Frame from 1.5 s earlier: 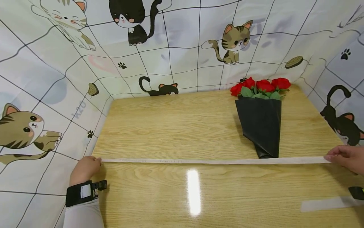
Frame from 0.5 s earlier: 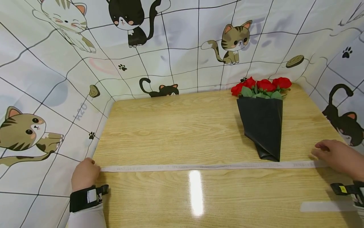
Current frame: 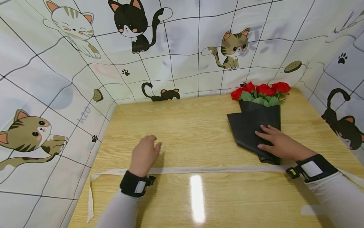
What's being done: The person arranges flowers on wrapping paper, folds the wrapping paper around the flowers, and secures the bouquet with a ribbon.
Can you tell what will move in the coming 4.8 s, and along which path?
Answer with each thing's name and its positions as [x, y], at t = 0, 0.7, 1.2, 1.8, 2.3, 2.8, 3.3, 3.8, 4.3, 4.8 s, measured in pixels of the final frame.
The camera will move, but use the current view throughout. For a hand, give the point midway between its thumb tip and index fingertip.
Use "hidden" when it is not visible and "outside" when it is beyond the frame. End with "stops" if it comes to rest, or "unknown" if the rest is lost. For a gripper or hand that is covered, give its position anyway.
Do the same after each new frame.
red rose bouquet in black wrapping paper: [260, 119] [260, 119] [260, 119] [261, 117] [255, 117] [233, 108] [219, 105] [215, 115] [215, 137] [213, 144]
left hand: [159, 143] [250, 140] [255, 141] [254, 142] [241, 138] [228, 121] [217, 123] [210, 125] [207, 142] [203, 145]
right hand: [260, 140] [253, 142] [258, 139] [270, 127] [256, 129] [230, 126] [218, 125] [221, 132] [224, 150] [226, 156]

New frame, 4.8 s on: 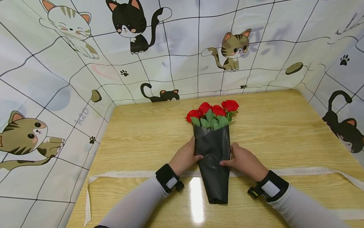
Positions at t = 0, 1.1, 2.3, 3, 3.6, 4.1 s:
red rose bouquet in black wrapping paper: [213, 146] [212, 135] [212, 127] stops
long white ribbon: [199, 174] [199, 174] [195, 146] [199, 121] [208, 118] [212, 117]
left hand: [203, 146] [211, 154] [184, 145] [203, 119] [214, 124] [214, 122]
right hand: [226, 158] [218, 154] [216, 145] [217, 144] [225, 143] [238, 142]

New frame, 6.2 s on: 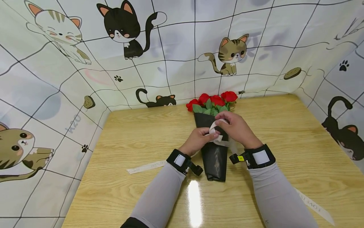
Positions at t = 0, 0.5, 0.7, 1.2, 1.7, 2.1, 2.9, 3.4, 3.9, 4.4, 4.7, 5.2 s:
left hand: [221, 134] [215, 128] [215, 128] [213, 123] [217, 131] [212, 123] [218, 130] [216, 126] [215, 126] [214, 127] stops
right hand: [218, 121] [215, 131] [217, 133] [220, 131] [222, 130] [221, 131] [221, 130] [215, 128] [220, 123] [225, 130] [248, 136] [276, 129]

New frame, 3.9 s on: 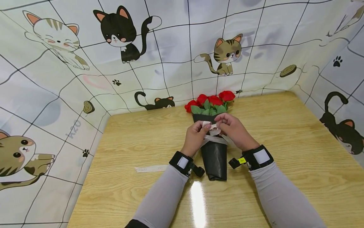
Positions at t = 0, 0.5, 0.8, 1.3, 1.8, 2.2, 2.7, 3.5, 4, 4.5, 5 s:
red rose bouquet in black wrapping paper: [212, 131] [212, 131] [212, 131] [212, 131] [212, 131] [212, 131] [215, 131] [220, 132] [222, 133] [222, 133] [210, 133]
long white ribbon: [213, 133] [211, 133] [211, 131] [210, 130] [209, 136] [212, 140] [214, 143] [216, 145] [218, 145] [219, 146] [211, 145]
left hand: [213, 125] [212, 126] [210, 126] [209, 128] [195, 137] [189, 144] [183, 148] [175, 151] [181, 152] [204, 149] [208, 148]
right hand: [218, 122] [223, 129] [246, 134] [273, 126] [279, 129] [288, 135] [299, 139] [310, 140] [310, 141] [235, 137] [220, 139]

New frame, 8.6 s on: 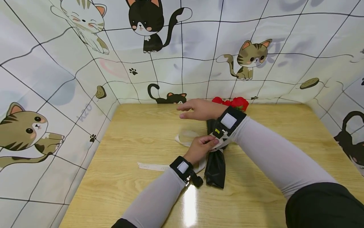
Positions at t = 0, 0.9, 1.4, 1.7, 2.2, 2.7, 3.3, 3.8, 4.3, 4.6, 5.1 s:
long white ribbon: [215, 147] [218, 143] [217, 144] [218, 143] [218, 144] [223, 144] [221, 146] [223, 147] [220, 145] [218, 146] [216, 146]
left hand: [221, 142] [210, 132] [207, 137] [207, 137] [197, 126] [224, 140] [273, 206] [233, 149] [219, 141] [213, 139] [214, 140]
right hand: [181, 114] [225, 139] [226, 141] [226, 141] [227, 143] [227, 141] [228, 141] [229, 140] [229, 143] [228, 170] [225, 161]

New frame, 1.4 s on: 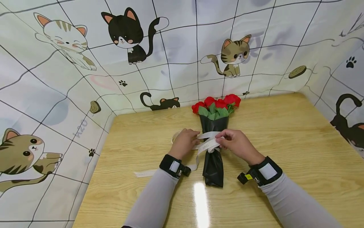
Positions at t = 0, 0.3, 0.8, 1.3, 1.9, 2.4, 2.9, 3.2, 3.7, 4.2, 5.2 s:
left hand: [201, 137] [201, 138] [189, 128] [207, 140] [265, 200] [224, 147] [211, 140] [206, 139] [207, 140] [211, 140] [217, 147]
right hand: [218, 140] [218, 140] [219, 141] [219, 139] [220, 139] [220, 138] [220, 141] [222, 168] [218, 159] [223, 141] [223, 143]

